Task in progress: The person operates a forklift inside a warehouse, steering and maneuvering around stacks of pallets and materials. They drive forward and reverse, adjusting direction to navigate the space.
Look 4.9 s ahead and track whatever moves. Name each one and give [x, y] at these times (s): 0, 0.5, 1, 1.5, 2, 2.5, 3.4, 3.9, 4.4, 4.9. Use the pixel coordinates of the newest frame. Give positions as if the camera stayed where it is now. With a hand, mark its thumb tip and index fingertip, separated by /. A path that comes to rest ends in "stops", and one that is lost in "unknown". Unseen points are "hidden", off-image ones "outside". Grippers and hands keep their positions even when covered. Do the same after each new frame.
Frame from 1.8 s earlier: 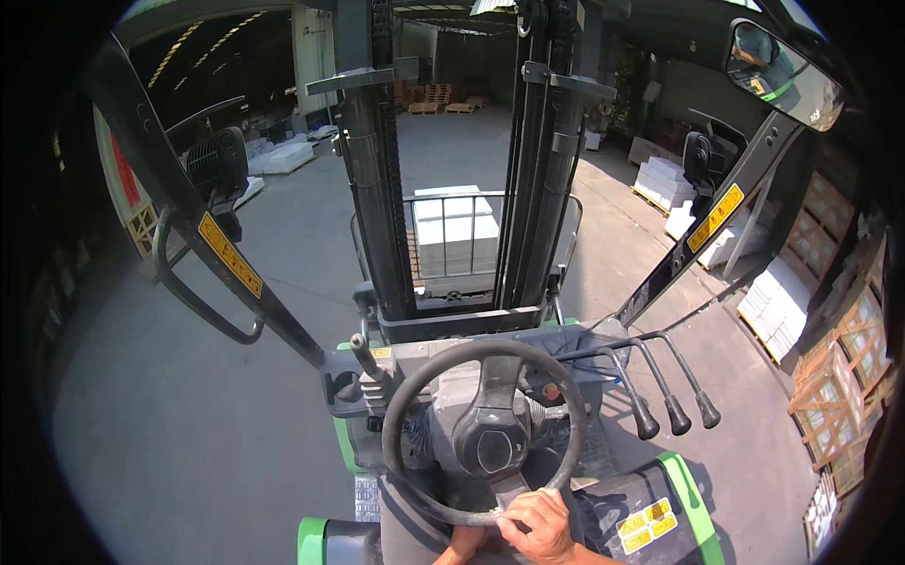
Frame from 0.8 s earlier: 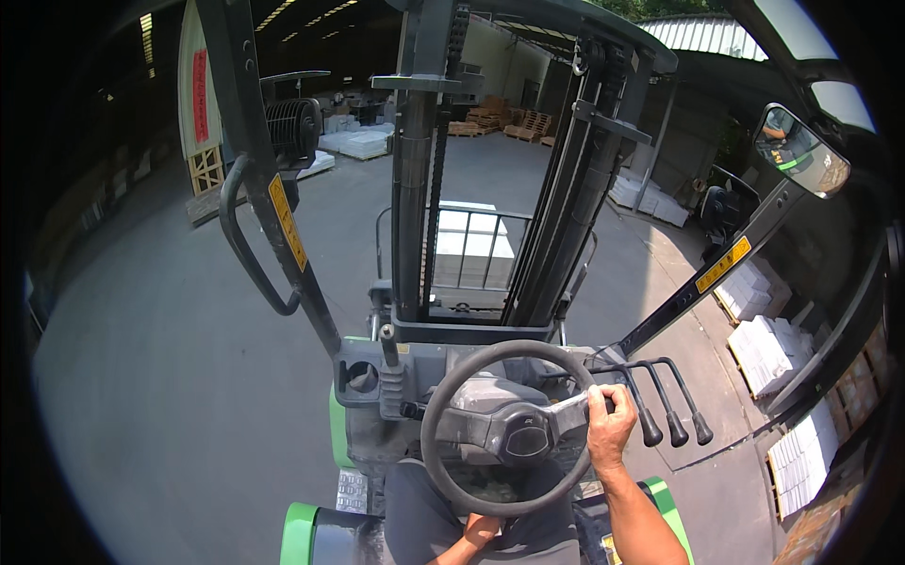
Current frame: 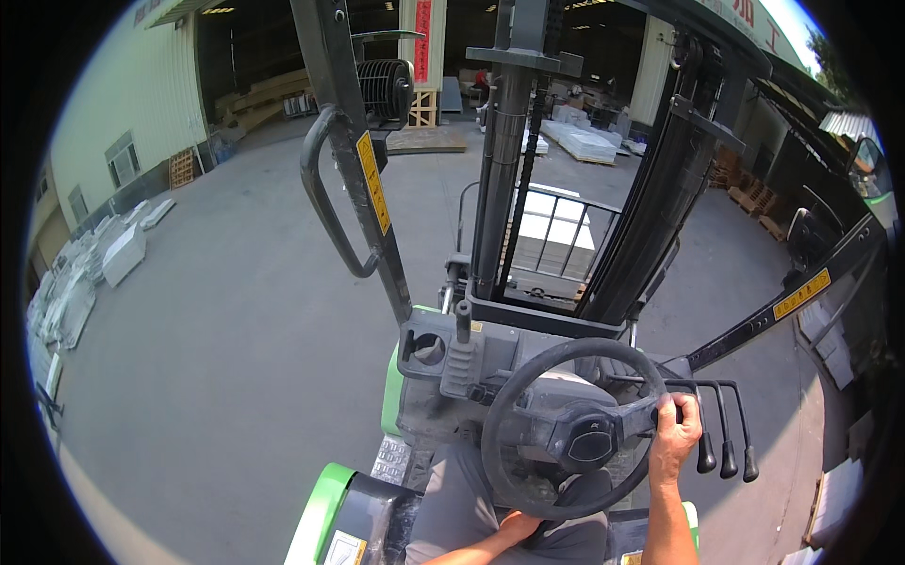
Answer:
black steering wheel: [574, 429] [576, 419] [578, 422] [620, 402] [592, 412] [617, 409] [619, 412] [631, 418] [652, 422] [630, 423]
green and black forklift: [537, 346] [557, 333] [545, 340] [621, 317] [590, 323] [620, 327] [641, 330] [659, 338] [684, 337] [655, 340]
left hand: [536, 518]/[542, 504] [540, 513]/[548, 509] [551, 514]/[553, 514] [545, 507]/[550, 508] [544, 507]/[547, 513] [544, 510]/[545, 517] [549, 503]/[549, 509] [548, 501]/[545, 501] [539, 505]/[538, 514] [536, 504]/[532, 512]
right hand: [665, 398]/[667, 407] [655, 437]/[659, 443] [523, 505]/[532, 504] [608, 321]/[615, 324] [628, 473]/[634, 473] [514, 396]/[522, 396] [578, 497]/[592, 491] [529, 416]/[537, 413] [638, 320]/[642, 324] [691, 372]/[691, 374]

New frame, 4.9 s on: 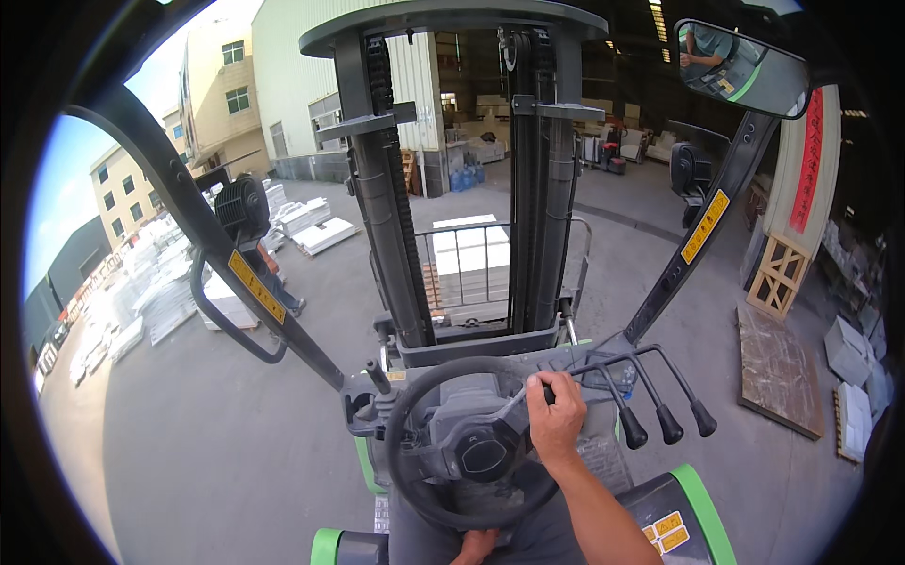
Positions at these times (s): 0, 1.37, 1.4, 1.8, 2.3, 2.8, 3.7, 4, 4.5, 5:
black steering wheel: [478, 442] [472, 447] [472, 447] [470, 447] [472, 440] [477, 439] [450, 454] [466, 445] [494, 428] [477, 437]
green and black forklift: [481, 363] [470, 366] [469, 367] [464, 367] [470, 360] [469, 363] [410, 386] [445, 371] [513, 351] [478, 362]
left hand: [494, 523]/[495, 530] [490, 520]/[492, 534] [490, 520]/[492, 534] [488, 522]/[493, 532] [491, 514]/[496, 525] [483, 512]/[486, 513] [476, 512]/[479, 520] [469, 502]/[476, 515] [366, 431]/[389, 435] [379, 411]/[393, 422]
right hand: [533, 380]/[537, 381] [507, 372]/[515, 371] [507, 372]/[516, 370] [519, 385]/[527, 380] [531, 385]/[539, 382] [387, 490]/[389, 487] [522, 416]/[528, 413] [506, 504]/[514, 500] [480, 507]/[488, 507] [465, 517]/[473, 515]

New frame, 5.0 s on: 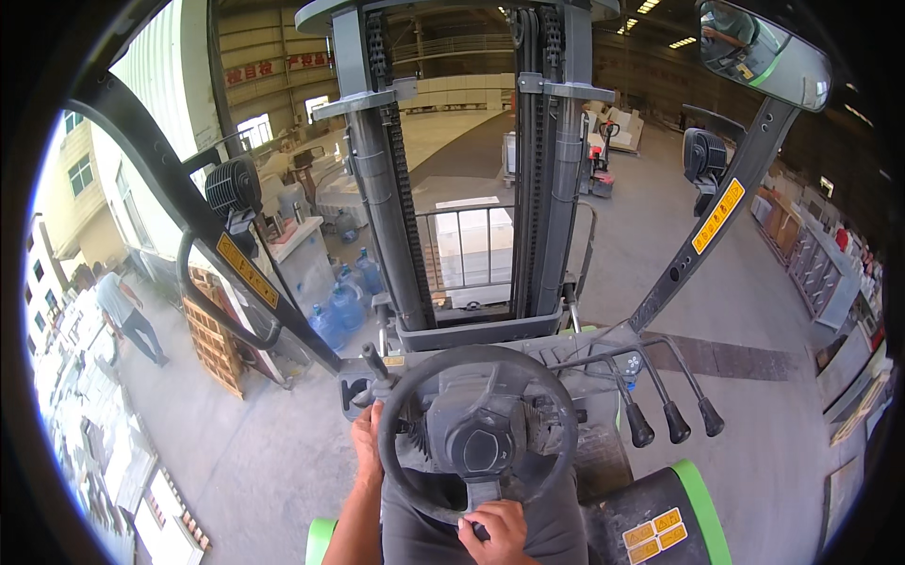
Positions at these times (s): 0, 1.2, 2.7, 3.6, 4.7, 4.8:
green and black forklift: [481, 353] [457, 359] [472, 353] [478, 356] [441, 368] [441, 366]
right hand: [463, 519]/[471, 518] [518, 495]/[524, 491] [541, 402]/[550, 399] [547, 444]/[558, 441] [531, 484]/[541, 479] [530, 480]/[540, 476]

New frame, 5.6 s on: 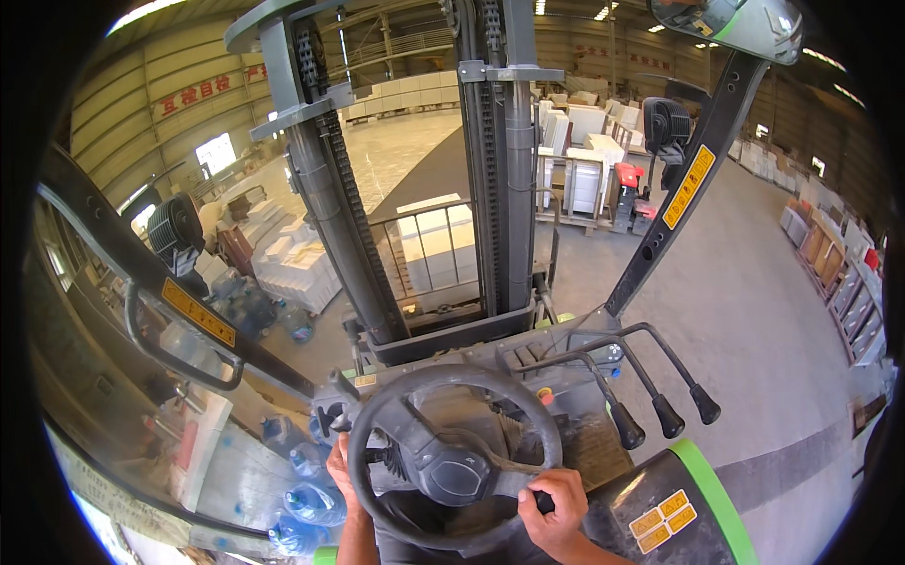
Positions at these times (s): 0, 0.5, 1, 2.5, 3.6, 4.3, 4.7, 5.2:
black steering wheel: [455, 458] [448, 462] [446, 464] [429, 457] [425, 469] [431, 469] [402, 468] [423, 476]
black forward/reverse lever: [362, 455] [360, 457] [364, 472] stops
green and black forklift: [455, 364] [440, 371] [439, 368] [420, 369] [404, 382] [409, 383] [391, 386] [392, 391]
left hand: [342, 436]/[358, 441] [343, 438]/[353, 460] [347, 468]/[364, 480] [343, 470]/[365, 483] [341, 474]/[359, 488] [344, 474]/[360, 490] [342, 471]/[359, 478] [342, 476]/[361, 486]
right hand: [522, 491]/[535, 487] [517, 498]/[529, 493] [516, 498]/[527, 495] [508, 426]/[515, 421] [371, 550]/[373, 547] [387, 557]/[390, 554] [320, 455]/[318, 452] [490, 429]/[497, 423]

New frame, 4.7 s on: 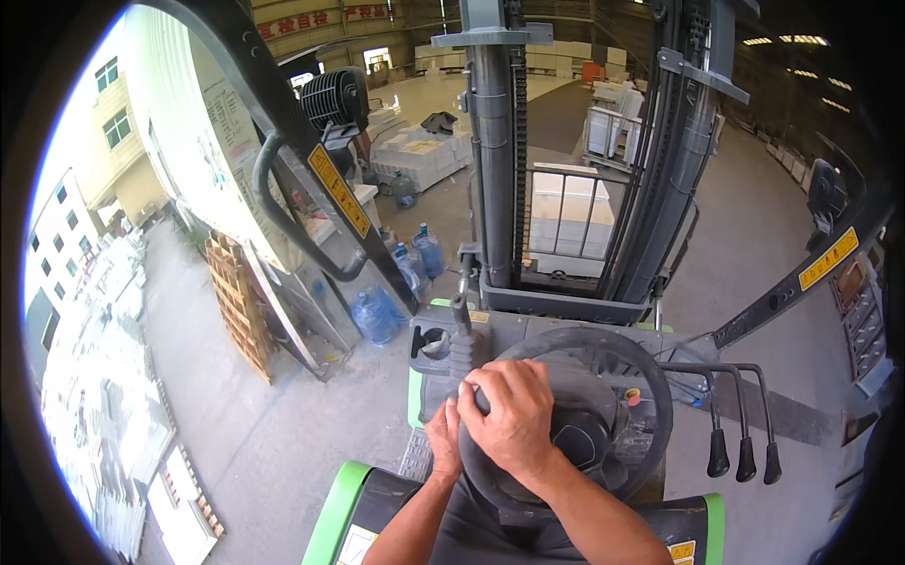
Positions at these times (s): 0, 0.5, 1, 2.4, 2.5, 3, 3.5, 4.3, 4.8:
black steering wheel: [566, 424] [561, 436] [574, 426] [555, 345] [557, 378] [567, 430] [590, 415] [607, 406] [585, 414]
black forward/reverse lever: [463, 414] [464, 413] [469, 411] [481, 348] [481, 365] [461, 417] [471, 410] [470, 396] [469, 387]
green and black forklift: [559, 332] [557, 338] [586, 330] [528, 282] [528, 301] [571, 334] [607, 326] [619, 321] [608, 319]
left hand: [451, 401]/[462, 412] [448, 406]/[460, 421] [455, 397]/[465, 417] [473, 339]/[482, 352] [476, 355]/[482, 368] [448, 403]/[459, 419] [464, 397]/[468, 409] [481, 358]/[477, 381] [532, 447]/[535, 467]
right hand: [470, 384]/[477, 381] [650, 409]/[660, 406] [578, 509]/[592, 507] [573, 265]/[577, 262] [596, 295]/[601, 292] [639, 462]/[650, 457] [544, 509]/[557, 508] [665, 382]/[675, 378] [528, 502]/[541, 500]

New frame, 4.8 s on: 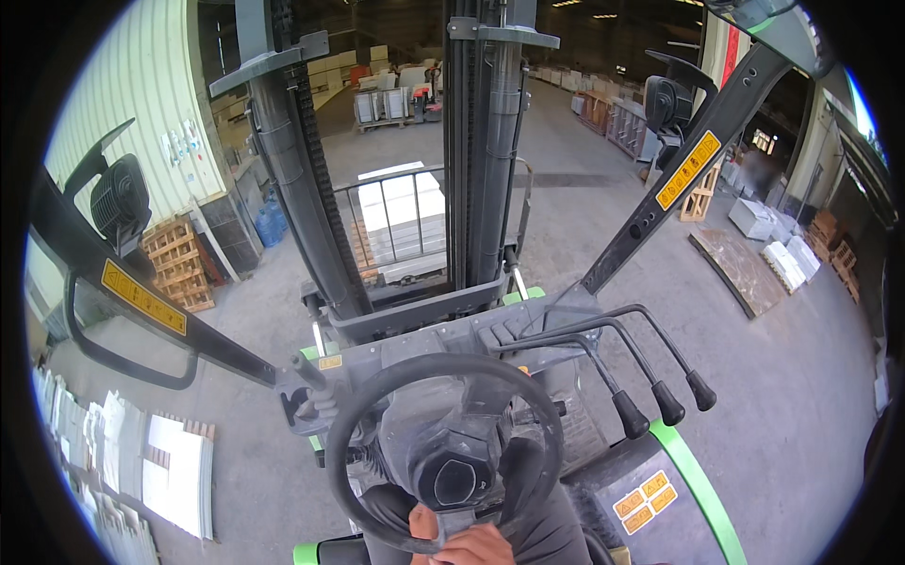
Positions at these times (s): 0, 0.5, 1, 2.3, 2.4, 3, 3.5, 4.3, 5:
black steering wheel: [444, 455] [444, 477] [450, 492] [476, 457] [478, 457] [479, 495] [448, 499] [436, 527] [424, 518]
green and black forklift: [424, 346] [430, 362] [431, 379] [500, 337] [504, 337] [478, 371] [419, 394] [386, 426] [362, 427]
left hand: [427, 489]/[441, 505] [477, 522]/[486, 532] [480, 526]/[488, 536] unknown
right hand: [434, 562]/[442, 558] [539, 458]/[546, 454] [377, 406]/[384, 404] [511, 545]/[521, 542] [523, 534]/[533, 531] [407, 383]/[417, 381] outside [305, 493]/[306, 495] [474, 420]/[477, 417]

